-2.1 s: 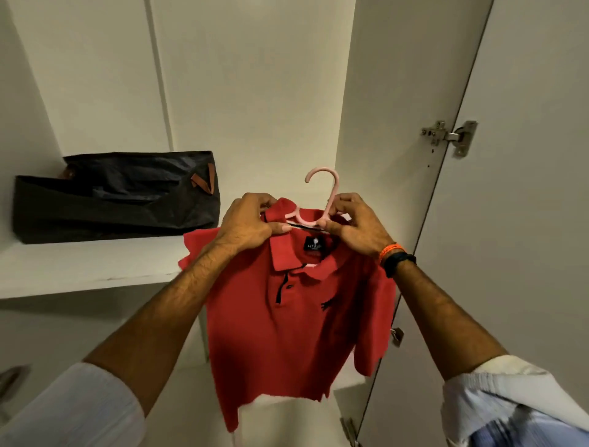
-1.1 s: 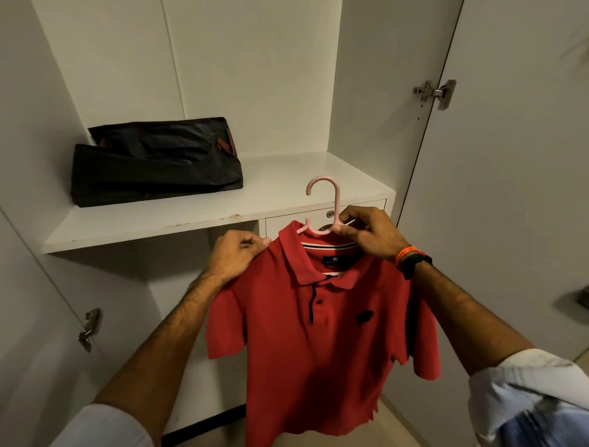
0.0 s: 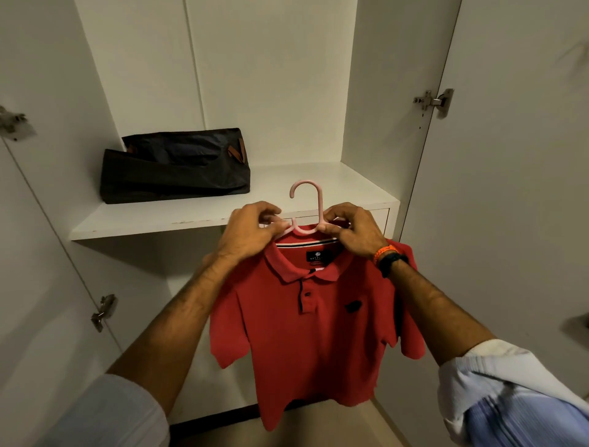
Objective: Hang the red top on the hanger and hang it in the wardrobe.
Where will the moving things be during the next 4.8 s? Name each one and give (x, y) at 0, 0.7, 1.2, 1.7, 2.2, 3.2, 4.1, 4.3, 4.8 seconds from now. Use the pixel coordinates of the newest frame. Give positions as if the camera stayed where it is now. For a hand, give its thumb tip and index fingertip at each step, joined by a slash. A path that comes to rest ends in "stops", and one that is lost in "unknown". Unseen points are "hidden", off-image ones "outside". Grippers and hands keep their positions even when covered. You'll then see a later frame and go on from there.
red polo shirt: (311, 323) (298, 334) (297, 328) (283, 335) (288, 335) (298, 331) (325, 210) (339, 164) (353, 80)
light pink plastic hanger: (311, 228) (307, 228) (298, 229) (288, 230) (294, 232) (303, 229) (325, 97) (334, 53) outside
left hand: (286, 222)/(280, 212) (297, 228)/(295, 227) (288, 228)/(286, 226) (276, 228)/(275, 228) (283, 233)/(281, 231) (276, 232)/(270, 236) (309, 147)/(310, 126) (319, 106)/(319, 87) (334, 29)/(334, 11)
right hand: (318, 226)/(322, 222) (342, 254)/(343, 233) (333, 240)/(338, 234) (382, 259)/(370, 244) (356, 240)/(349, 237) (320, 233)/(322, 233) (336, 90)/(343, 92) (346, 46)/(353, 47) outside

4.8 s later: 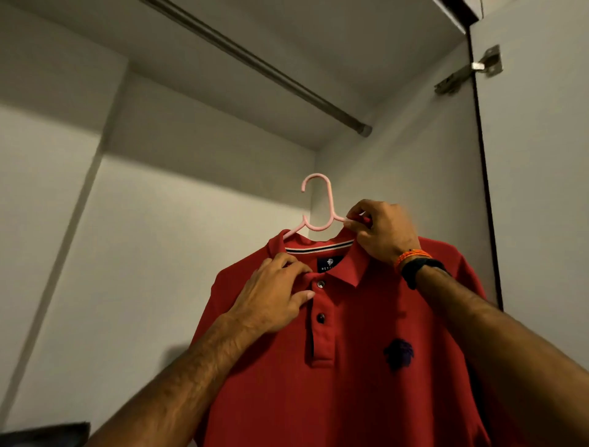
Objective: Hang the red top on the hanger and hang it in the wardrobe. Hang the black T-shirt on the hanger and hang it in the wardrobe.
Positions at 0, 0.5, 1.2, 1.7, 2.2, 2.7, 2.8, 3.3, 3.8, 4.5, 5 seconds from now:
red polo shirt: (341, 359) (348, 267) (363, 214) (360, 208) (371, 215) (375, 223) (374, 223) (371, 238) (371, 238) (371, 238) hidden
light pink plastic hanger: (324, 221) (340, 164) (358, 126) (352, 130) (357, 136) (365, 143) (364, 144) (360, 138) (360, 138) hidden hidden
left hand: (314, 289)/(311, 264) (324, 216)/(323, 201) (344, 175)/(342, 163) (340, 176)/(338, 162) (348, 180)/(334, 160) (361, 190)/(348, 170) (359, 189)/(347, 169) (358, 192)/(341, 176) (369, 249)/(350, 229) unknown
right hand: (347, 220)/(349, 216) (354, 160)/(351, 157) (371, 126)/(371, 122) (362, 128)/(364, 125) (374, 131)/(370, 129) (375, 142)/(375, 131) (373, 146)/(372, 130) (371, 164)/(375, 145) (377, 235)/(387, 217) unknown

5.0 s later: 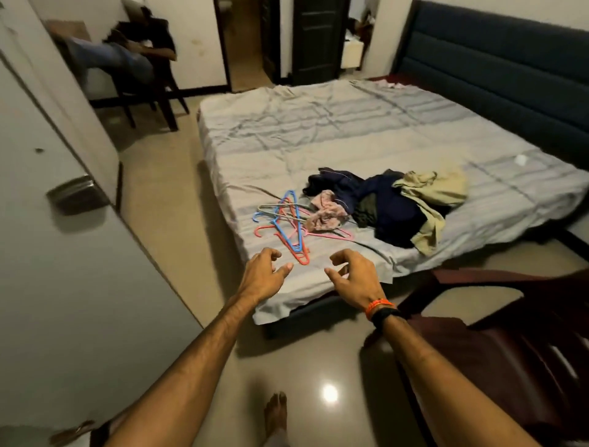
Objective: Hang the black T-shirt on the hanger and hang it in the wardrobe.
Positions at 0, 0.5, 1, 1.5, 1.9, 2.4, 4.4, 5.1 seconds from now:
black T-shirt with white lettering: (365, 209) (365, 209) (365, 209) (365, 209) (365, 209) (365, 209) (364, 184) (318, 181)
pink floral garment: (326, 212) (326, 212) (326, 212) (332, 203) (330, 216) (335, 211) (339, 220) (339, 220)
left hand: (292, 266)/(279, 256) (333, 223)/(325, 222) (340, 207)/(333, 207) (332, 208)/(327, 207) (329, 221)/(326, 216) (335, 213)/(330, 208) (360, 165)/(358, 166) (313, 190)/(299, 186)
right hand: (325, 270)/(332, 260) (362, 234)/(368, 230) (367, 209)/(367, 209) (341, 204)/(342, 200) (337, 218)/(337, 216) (349, 204)/(350, 213) (378, 177)/(375, 173) (327, 168)/(310, 163)

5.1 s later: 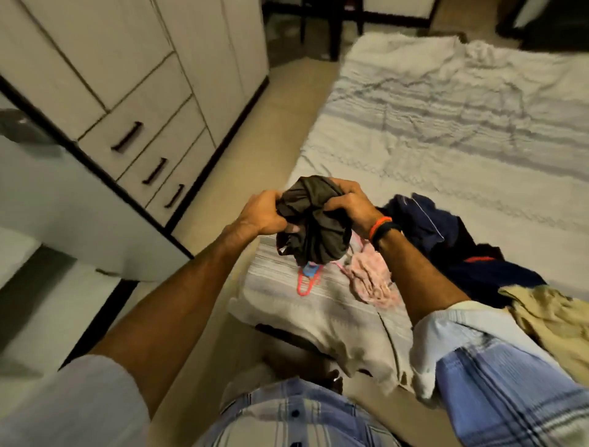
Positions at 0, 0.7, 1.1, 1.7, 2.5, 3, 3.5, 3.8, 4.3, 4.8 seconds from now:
black T-shirt with white lettering: (313, 221) (72, 266) outside outside outside outside outside outside outside outside
left hand: (299, 230)/(290, 212) (30, 222)/(25, 219) outside outside outside outside outside outside outside outside
right hand: (324, 214)/(309, 192) (40, 249)/(60, 222) outside outside outside outside outside outside outside outside

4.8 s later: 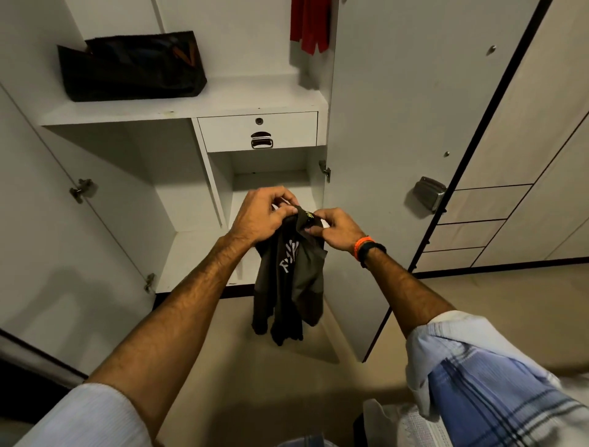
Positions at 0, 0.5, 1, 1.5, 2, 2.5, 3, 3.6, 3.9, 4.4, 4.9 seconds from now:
black T-shirt with white lettering: (289, 274) (312, 282) (302, 288) (288, 270) (280, 297) (355, 374) (479, 443) (458, 437) (455, 442) (448, 443) (465, 443)
pale grey-green plastic hanger: hidden hidden hidden hidden hidden outside outside outside outside outside (522, 442)
left hand: (294, 209)/(298, 205) (306, 249)/(293, 242) (252, 230)/(252, 221) (231, 204)/(236, 191) (273, 255)/(283, 254) (394, 323)/(396, 333) (535, 430)/(531, 437) outside outside outside (501, 425)/(504, 439)
right hand: (309, 230)/(304, 226) (319, 219)/(305, 209) (357, 217)/(350, 206) (355, 209)/(342, 199) (328, 269)/(337, 255) (458, 393)/(459, 386) outside outside outside outside outside

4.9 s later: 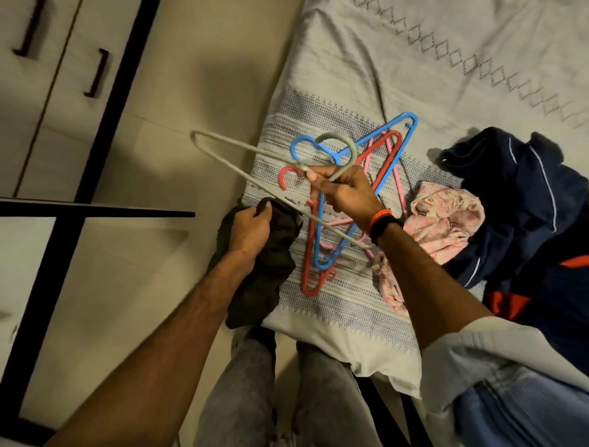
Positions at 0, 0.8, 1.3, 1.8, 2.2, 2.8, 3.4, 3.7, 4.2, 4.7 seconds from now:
black T-shirt with white lettering: (258, 265) (114, 395) outside outside outside outside outside outside outside outside
pale grey-green plastic hanger: (294, 184) (145, 268) outside outside outside outside outside outside outside outside
left hand: (269, 201)/(279, 214) outside/(0, 360) outside unknown
right hand: (312, 174)/(304, 184) (106, 307)/(112, 285) outside unknown

